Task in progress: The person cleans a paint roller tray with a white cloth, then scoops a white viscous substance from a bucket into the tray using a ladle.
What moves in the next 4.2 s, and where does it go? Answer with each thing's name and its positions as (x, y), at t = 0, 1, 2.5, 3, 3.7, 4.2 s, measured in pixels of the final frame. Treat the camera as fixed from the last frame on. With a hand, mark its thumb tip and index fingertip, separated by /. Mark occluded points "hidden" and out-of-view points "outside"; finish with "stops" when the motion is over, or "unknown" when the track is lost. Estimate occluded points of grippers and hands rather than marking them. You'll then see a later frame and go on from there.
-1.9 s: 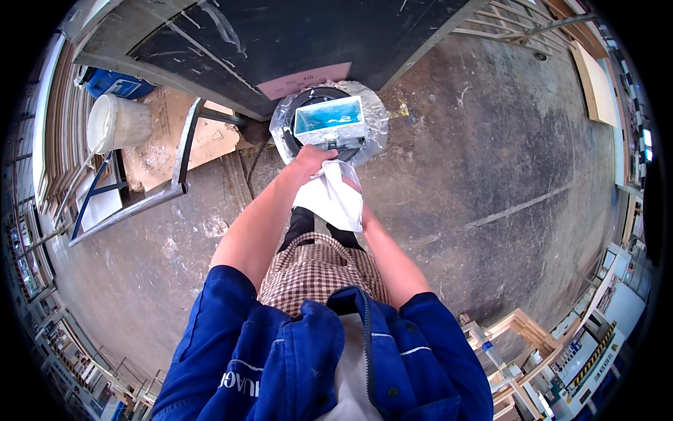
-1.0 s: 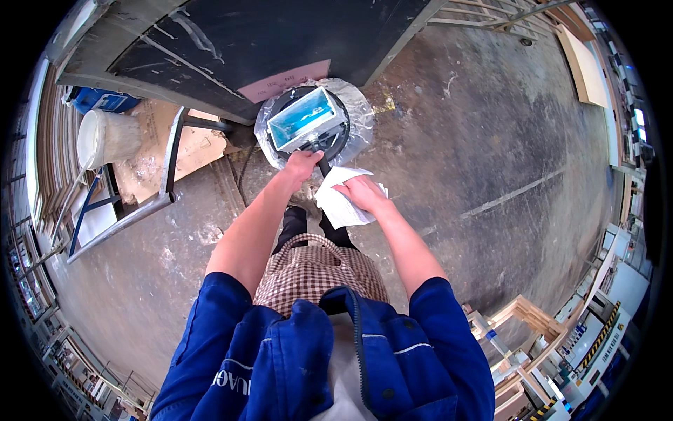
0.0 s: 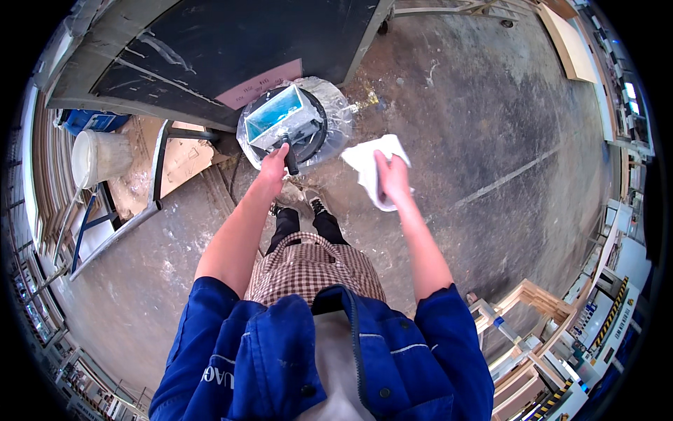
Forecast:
blue-lined glue roller tray with black handle: (280, 119) (282, 122) (284, 117) (260, 118) (214, 126) (226, 119)
white paper sheets: (377, 168) (335, 154) (394, 154) hidden outside hidden
left hand: (286, 145)/(289, 150) (293, 149)/(295, 160) (302, 142)/(301, 155) (273, 167)/(265, 173) (241, 179)/(239, 184) (249, 171)/(249, 177)
right hand: (377, 153)/(381, 153) (335, 149)/(340, 152) (393, 157)/(406, 142) unknown

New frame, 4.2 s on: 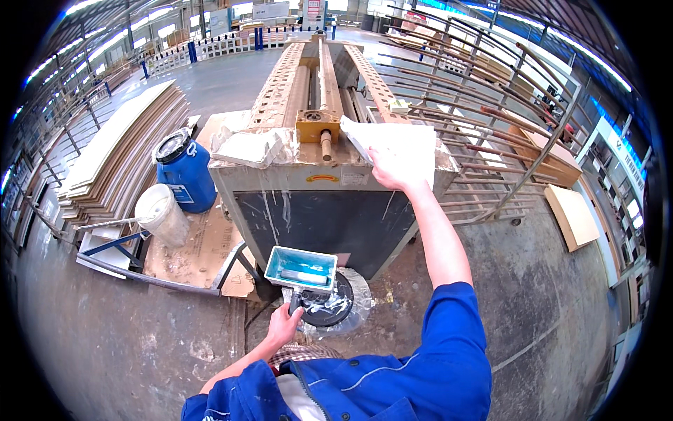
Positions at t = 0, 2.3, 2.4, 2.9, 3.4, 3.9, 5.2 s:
blue-lined glue roller tray with black handle: (301, 272) (128, 255) (118, 261) (97, 262) (92, 223) (86, 229) (88, 230)
white paper sheets: (395, 149) (347, 160) stops
left hand: (302, 309)/(297, 313) (144, 299)/(146, 304) (134, 306)/(136, 308) (99, 300)/(100, 291) (73, 267)/(80, 256) (53, 238)/(61, 235) (94, 181)/(91, 170)
right hand: (377, 168)/(367, 148) (178, 313)/(177, 306) (157, 308)/(157, 301) (100, 292)/(103, 289) (90, 245)/(92, 243) (86, 241)/(89, 237) (86, 239)/(90, 236)

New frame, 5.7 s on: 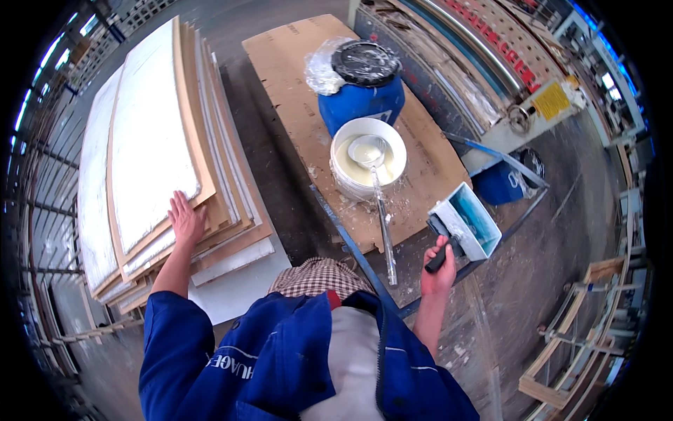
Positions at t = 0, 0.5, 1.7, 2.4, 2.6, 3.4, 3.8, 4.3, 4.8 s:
blue-lined glue roller tray with black handle: (465, 223) (472, 228) (457, 168) (452, 170) (453, 165) (437, 151) (434, 155) (435, 159) (438, 170)
round black barrel lid: (365, 63) (365, 63) (369, 74) (387, 62) (399, 48) (290, 70) (287, 106) (292, 97) (295, 104)
clear glue-crusted plastic liner bag: (323, 68) (323, 68) (323, 68) (323, 68) (323, 68) (323, 68) (323, 68) (323, 68) (343, 46)
left hand: (205, 209)/(178, 192) (275, 177)/(267, 152) (343, 62)/(330, 64) (380, 47)/(370, 42) (398, 30)/(395, 20) (287, 64)/(283, 59) (282, 96)/(282, 89) (314, 72)/(309, 76) (350, 50)/(347, 47)
right hand: (451, 247)/(445, 236) (453, 249)/(450, 239) (443, 192)/(440, 186) (436, 190)/(434, 186) (439, 187)/(436, 183) (431, 167)/(426, 165) (427, 170)/(424, 170) (423, 175)/(420, 174) (416, 191)/(413, 186)

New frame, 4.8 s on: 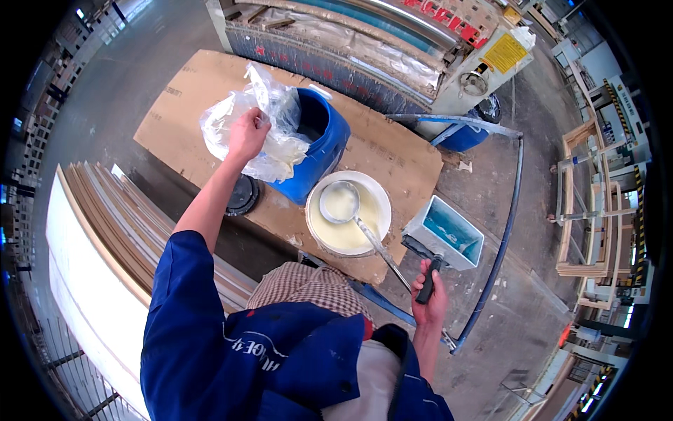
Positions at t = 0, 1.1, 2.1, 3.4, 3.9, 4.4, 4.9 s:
blue-lined glue roller tray with black handle: (445, 234) (392, 114) (398, 103) (397, 66) (386, 71) (370, 107) (374, 115)
clear glue-crusted plastic liner bag: (258, 126) (293, 136) (286, 129) (272, 120) (289, 113) (302, 142) (302, 140)
left hand: (268, 126)/(261, 121) (318, 195)/(323, 180) (238, 110)/(239, 112) (232, 107)/(233, 101) (263, 76)/(261, 80) (273, 115)/(270, 119) (281, 89)/(283, 83)
right hand: (437, 272)/(428, 261) (358, 139)/(366, 145) (359, 128)/(367, 132) (375, 90)/(377, 96) (369, 97)/(376, 103) (357, 130)/(362, 136) (356, 131)/(361, 141)

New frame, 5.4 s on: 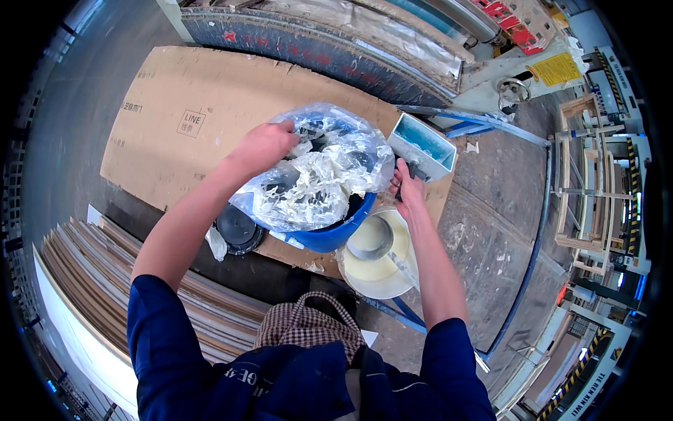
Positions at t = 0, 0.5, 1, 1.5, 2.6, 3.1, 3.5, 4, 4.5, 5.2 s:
blue-lined glue roller tray with black handle: (422, 146) (424, 155) (423, 164) (424, 169) (428, 187) (434, 179) (443, 184) (432, 188) (442, 192) (461, 176)
clear glue-crusted plastic liner bag: (319, 168) (308, 166) (313, 167) (318, 167) (320, 167) (323, 187) (325, 189) (333, 195) (336, 197) (330, 212)
white scrap of dried glue: (300, 147) (223, 109) (178, 199) hidden hidden hidden hidden hidden hidden hidden
left hand: (283, 147)/(291, 141) (221, 111)/(223, 112) (194, 168)/(192, 160) (299, 206)/(305, 177) (306, 234)/(320, 217) (326, 274)/(334, 267) (344, 278)/(349, 271) (325, 280)/(323, 271) (323, 279)/(330, 272) (292, 307)/(290, 305)
right hand: (398, 162)/(399, 172) (392, 174)/(403, 176) (393, 182)/(403, 182) (394, 186)/(401, 184) (403, 190)/(397, 185) (401, 185)/(409, 186) (407, 191)/(414, 189) (410, 194)/(404, 193) (409, 197)/(415, 201) (425, 193)/(433, 196)

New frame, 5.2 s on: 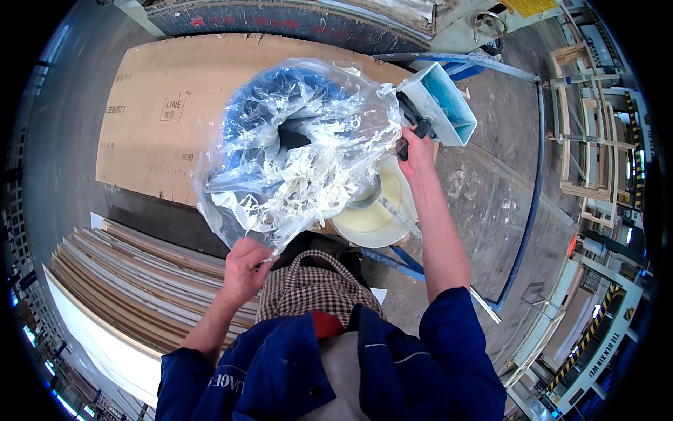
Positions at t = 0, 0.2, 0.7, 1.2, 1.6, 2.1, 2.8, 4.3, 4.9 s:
blue-lined glue roller tray with black handle: (437, 105) (439, 110) (416, 122) (401, 107) (397, 96) (389, 92) (390, 112) (386, 92) (393, 108)
clear glue-crusted plastic liner bag: (298, 156) (297, 157) (291, 150) (293, 144) (293, 140) (293, 147) (301, 148) (295, 143) (296, 142)
left hand: (272, 260)/(269, 257) (274, 268)/(272, 265) (254, 227)/(250, 224) (225, 109)/(224, 119) (217, 112)/(217, 121) (219, 137)/(220, 145) (204, 159)/(204, 166) (274, 191)/(275, 192) (255, 200)/(262, 196)
right hand: (400, 127)/(411, 129) (402, 132)/(413, 135) (383, 136)/(388, 137) (368, 128)/(374, 130) (368, 120)/(373, 120) (366, 118)/(368, 118) (363, 126)/(361, 126) (360, 118)/(363, 119) (364, 120)/(367, 122)

